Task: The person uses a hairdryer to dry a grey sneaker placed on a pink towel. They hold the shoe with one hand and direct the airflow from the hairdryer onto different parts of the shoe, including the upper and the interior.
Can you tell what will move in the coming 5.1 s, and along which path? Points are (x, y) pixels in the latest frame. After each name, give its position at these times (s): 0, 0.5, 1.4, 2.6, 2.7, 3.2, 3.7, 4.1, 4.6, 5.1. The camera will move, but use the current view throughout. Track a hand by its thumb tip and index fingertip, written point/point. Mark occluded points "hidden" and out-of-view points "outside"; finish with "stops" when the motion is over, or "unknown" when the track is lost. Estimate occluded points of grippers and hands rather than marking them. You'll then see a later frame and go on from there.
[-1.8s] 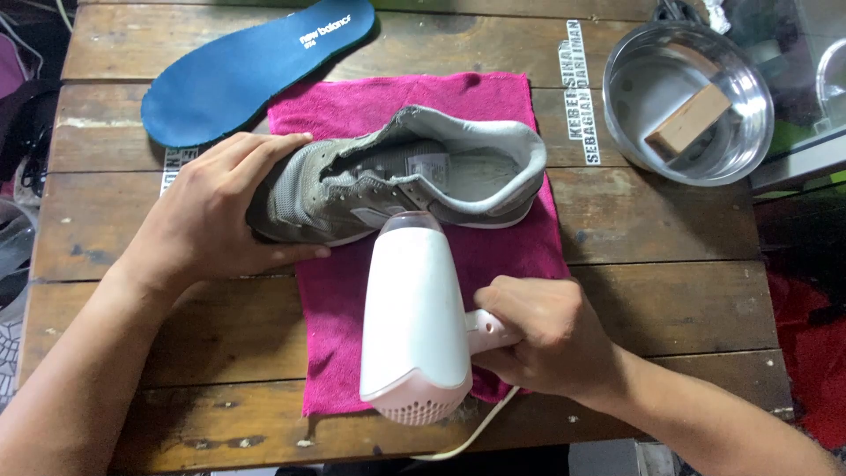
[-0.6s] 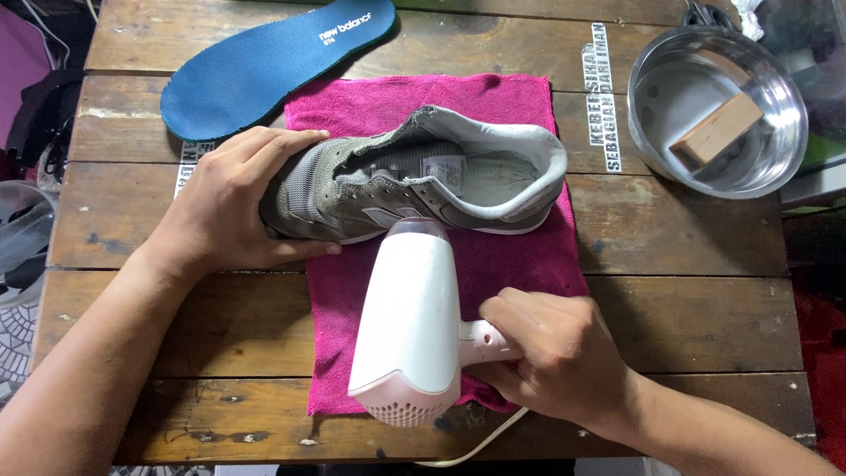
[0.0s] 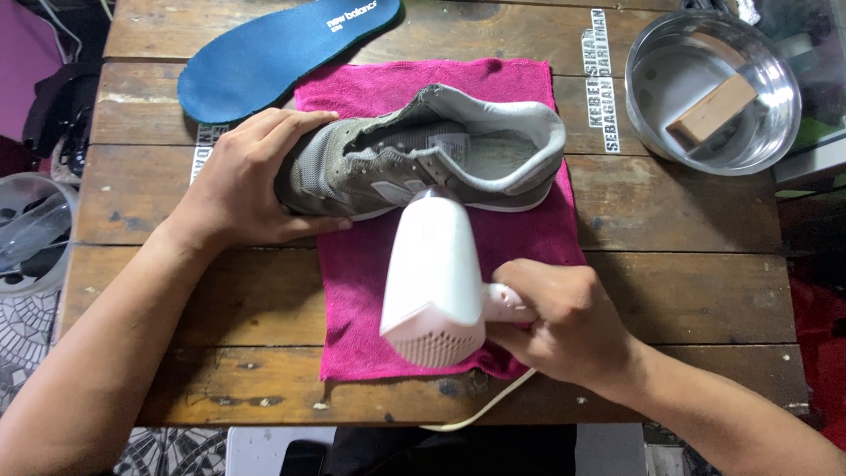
grey sneaker: (420, 156) (419, 153) (423, 155) (499, 162) (496, 171) (499, 185) (532, 98) (465, 171) (452, 159) (443, 154)
white and pink hairdryer: (434, 280) (457, 269) (463, 281) (781, 346) (797, 361) (693, 346) (712, 356) (662, 315) (617, 288) (642, 253)
left hand: (350, 225)/(336, 120) (349, 228)/(338, 121) (361, 232)/(337, 116) (574, 228)/(657, 233) (554, 273)/(634, 275) (510, 143)/(513, 107) (510, 121)/(412, 99) (415, 143)/(390, 136) (338, 127)/(364, 99) (305, 100)/(358, 96)
right hand: (471, 322)/(507, 308) (487, 319)/(517, 291) (497, 323)/(528, 300) (713, 422)/(670, 372) (735, 438)/(681, 393) (668, 431)/(623, 392) (655, 435)/(620, 377) (640, 409)/(599, 359) (587, 352)/(585, 371) (596, 319)/(592, 321)

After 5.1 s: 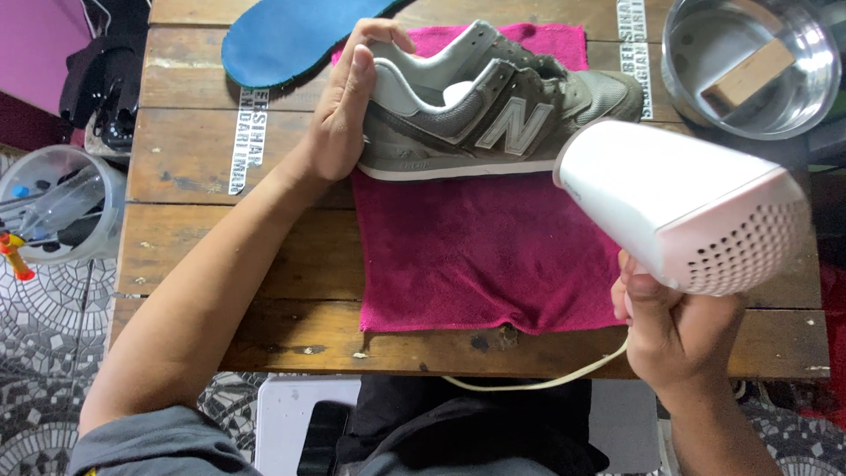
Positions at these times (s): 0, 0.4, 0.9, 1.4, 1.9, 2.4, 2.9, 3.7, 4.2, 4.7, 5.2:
white and pink hairdryer: (682, 208) (675, 215) (663, 193) (611, 152) (586, 154) (558, 186) (483, 225) (498, 227) (516, 226) (438, 261) (434, 260)
left hand: (366, 51)/(409, 51) (365, 50)/(408, 52) (365, 50)/(407, 54) (361, 52)/(406, 54) (355, 46)/(405, 54) (362, 49)/(407, 56) (354, 59)/(407, 59) (357, 62)/(408, 61) (363, 68)/(408, 65) stops
right hand: (635, 270)/(627, 277) (629, 279)/(613, 262) (629, 266)/(622, 281) (599, 233)/(653, 266) (579, 230)/(638, 245) (572, 237)/(618, 249) (516, 263)/(547, 239) (540, 268)/(568, 257) (549, 268)/(584, 265) (491, 288)/(530, 279) (494, 290)/(530, 281)

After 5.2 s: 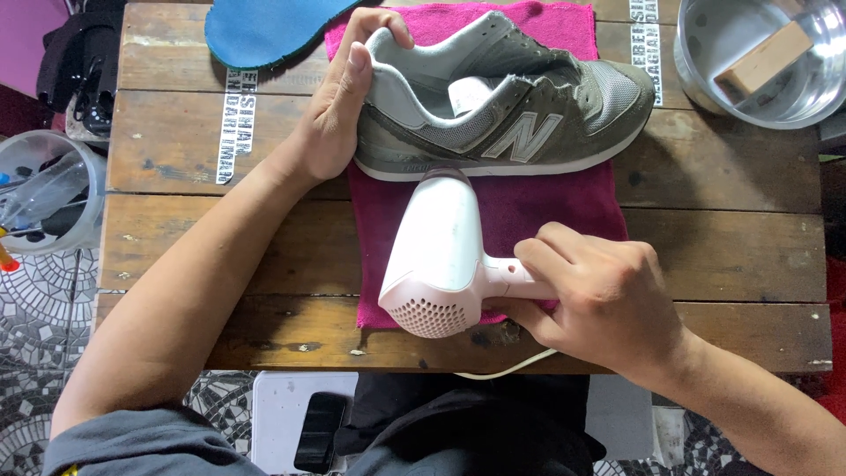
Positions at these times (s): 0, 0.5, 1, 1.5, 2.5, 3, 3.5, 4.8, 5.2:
grey sneaker: (502, 100) (502, 99) (501, 100) (502, 101) (523, 111) stops
white and pink hairdryer: (435, 255) (453, 250) (443, 260) (444, 254) (424, 252) (444, 262) (472, 266) (460, 278) (477, 277)
left hand: (361, 48)/(408, 46) (360, 47)/(406, 48) (358, 50)/(408, 45) (358, 51)/(410, 46) (387, 89)/(430, 69) outside/(349, 2) outside outside (425, 227)/(421, 82)
right hand: (498, 287)/(536, 278) (501, 290)/(555, 282) (504, 284)/(555, 289) (495, 290)/(551, 283) (480, 295)/(506, 259) (501, 292)/(521, 275) (525, 305)/(545, 270) (514, 298)/(534, 266) (530, 299)/(546, 271)

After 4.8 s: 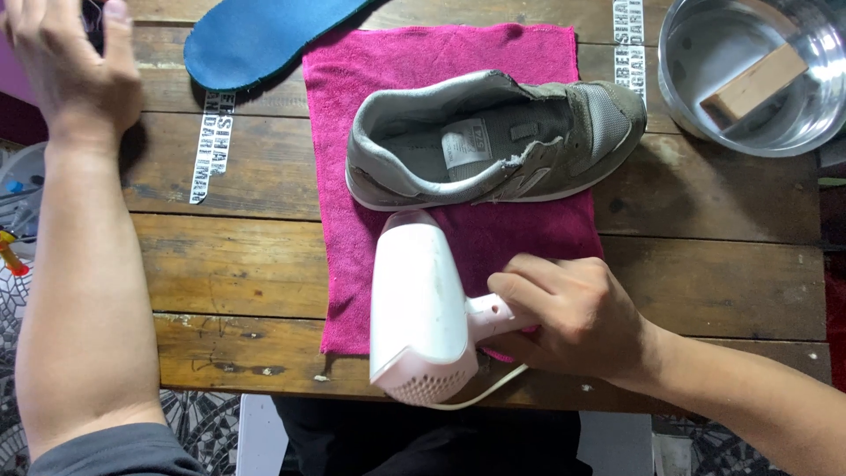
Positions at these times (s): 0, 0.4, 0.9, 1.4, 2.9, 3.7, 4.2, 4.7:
grey sneaker: (494, 143) (494, 143) (494, 143) (494, 143) (477, 117) (478, 108) stops
white and pink hairdryer: (420, 307) (436, 307) (412, 283) (415, 307) (620, 208) (614, 177) (600, 193) (585, 217)
left hand: (116, 2)/(94, 11) (388, 251)/(384, 106) (388, 200)/(396, 111) (186, 471)/(122, 322) (391, 186)/(367, 113) (392, 167)/(354, 104) stops
right hand: (475, 330)/(497, 296) (488, 332)/(509, 302) (461, 323)/(489, 279) (474, 341)/(500, 299) (602, 280)/(638, 202) (590, 250)/(594, 264) (584, 271)/(602, 245) (584, 297)/(615, 221)

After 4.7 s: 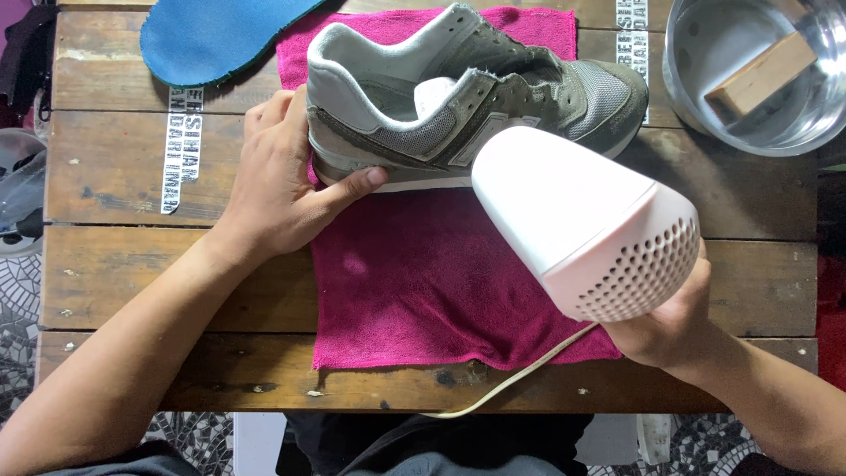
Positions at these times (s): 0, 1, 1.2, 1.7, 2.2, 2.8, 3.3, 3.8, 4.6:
grey sneaker: (473, 103) (474, 107) (474, 106) (474, 109) (474, 110) (474, 110) (476, 109) (476, 121) (481, 137)
white and pink hairdryer: (586, 222) (578, 235) (579, 233) (587, 226) (620, 204) (605, 220) (569, 238) (486, 284) (460, 316)
left hand: (381, 177)/(340, 111) (383, 183)/(338, 115) (384, 183)/(340, 113) (384, 188)/(341, 102) (386, 191)/(342, 106) (388, 191)/(340, 112) (386, 187)/(337, 127) (373, 189)/(345, 115) (389, 214)/(354, 110)
right hand: (584, 306)/(616, 226) (609, 331)/(659, 252) (609, 334)/(653, 248) (602, 313)/(644, 240) (593, 287)/(647, 191) (602, 300)/(642, 211) (587, 317)/(599, 248) (529, 316)/(530, 290) (508, 343)/(521, 304)

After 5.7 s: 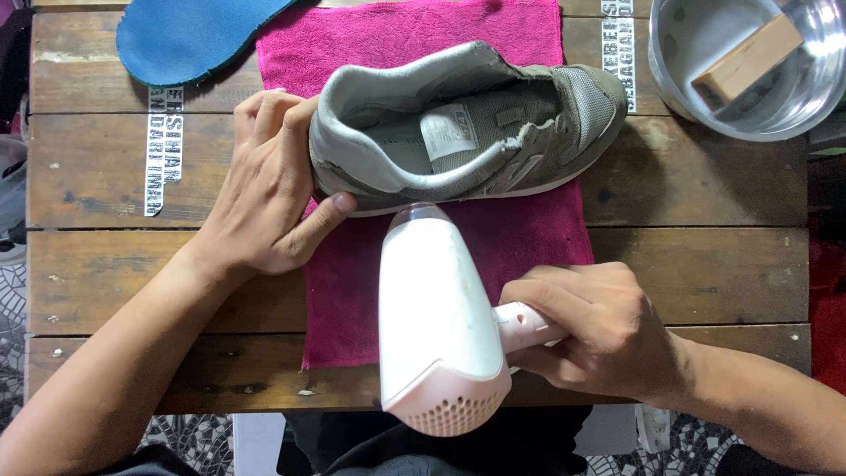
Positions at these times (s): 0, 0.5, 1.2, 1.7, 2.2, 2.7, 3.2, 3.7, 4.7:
grey sneaker: (465, 132) (461, 119) (463, 125) (462, 134) (462, 137) (452, 123) (448, 129) (455, 119) (454, 112)
white and pink hairdryer: (440, 320) (491, 267) (510, 259) (575, 224) (586, 207) (554, 167) (546, 182) (535, 216) (564, 170)
left hand: (355, 197)/(332, 113) (328, 170)/(313, 136) (329, 168)/(320, 131) (335, 183)/(331, 83) (369, 194)/(345, 111) (369, 180)/(343, 114) (369, 193)/(340, 112) (372, 184)/(337, 97) (366, 171)/(338, 124)
right hand: (498, 358)/(509, 309) (529, 310)/(538, 281) (553, 298)/(556, 278) (612, 288)/(633, 288) (600, 279)/(628, 294) (551, 239)/(623, 248) (550, 250)/(600, 258) (540, 273)/(596, 281) (559, 239)/(604, 259)

